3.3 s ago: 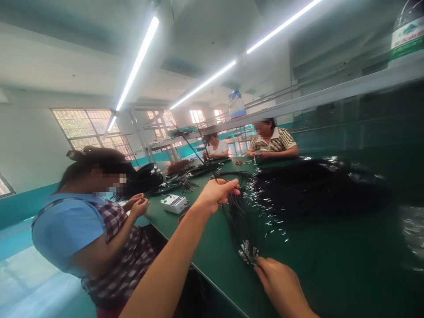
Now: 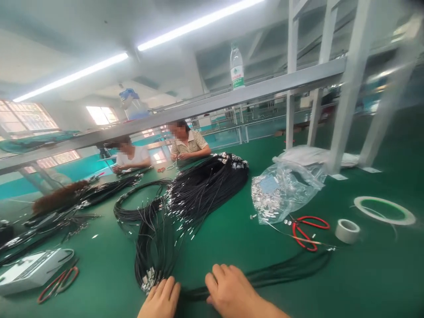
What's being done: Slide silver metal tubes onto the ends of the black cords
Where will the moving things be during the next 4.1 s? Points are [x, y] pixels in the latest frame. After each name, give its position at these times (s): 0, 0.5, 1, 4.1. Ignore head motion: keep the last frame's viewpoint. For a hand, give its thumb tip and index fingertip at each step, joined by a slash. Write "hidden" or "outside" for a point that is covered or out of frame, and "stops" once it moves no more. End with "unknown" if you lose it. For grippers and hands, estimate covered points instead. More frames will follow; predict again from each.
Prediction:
small bunch of black cords: [195, 293] [243, 278] [278, 261] [235, 217]
right hand: [214, 286]/[214, 285] [258, 269]/[248, 261] [325, 239]/[313, 234] [275, 193]/[280, 202]

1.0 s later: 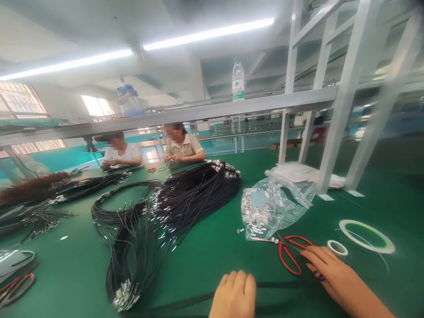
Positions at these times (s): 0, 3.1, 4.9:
small bunch of black cords: [262, 285] [223, 231] [227, 236]
right hand: [311, 263]/[299, 256] [266, 209]/[269, 219] [260, 211]/[262, 212]

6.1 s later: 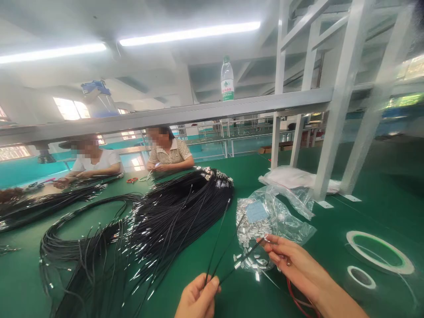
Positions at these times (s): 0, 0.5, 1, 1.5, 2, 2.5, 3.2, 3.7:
right hand: [269, 248]/[268, 238] [269, 251]/[263, 238] [266, 250]/[261, 241] [266, 241]/[269, 244] [274, 233]/[269, 237] [266, 244]/[264, 245] [271, 235]/[271, 237] [269, 242]/[270, 242]

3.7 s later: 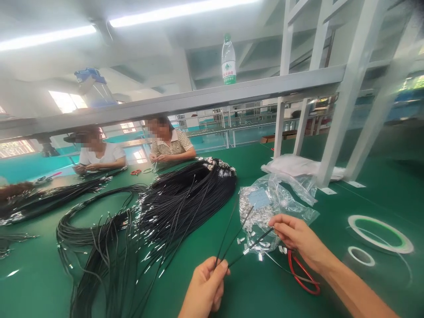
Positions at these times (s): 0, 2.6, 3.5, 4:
small bunch of black cords: [227, 257] [240, 264] [235, 261] [240, 265]
small silver metal tube: [273, 228] hidden [280, 225] [292, 230]
right hand: [271, 225]/[272, 226] [274, 214]/[276, 224] [275, 215]/[274, 220] [277, 217]/[274, 222]

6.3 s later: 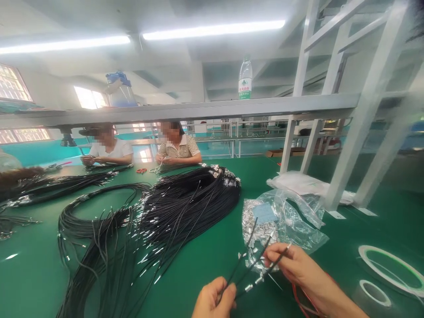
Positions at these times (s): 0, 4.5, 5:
right hand: [269, 244]/[268, 255] [285, 233]/[281, 231] [282, 240]/[280, 236]

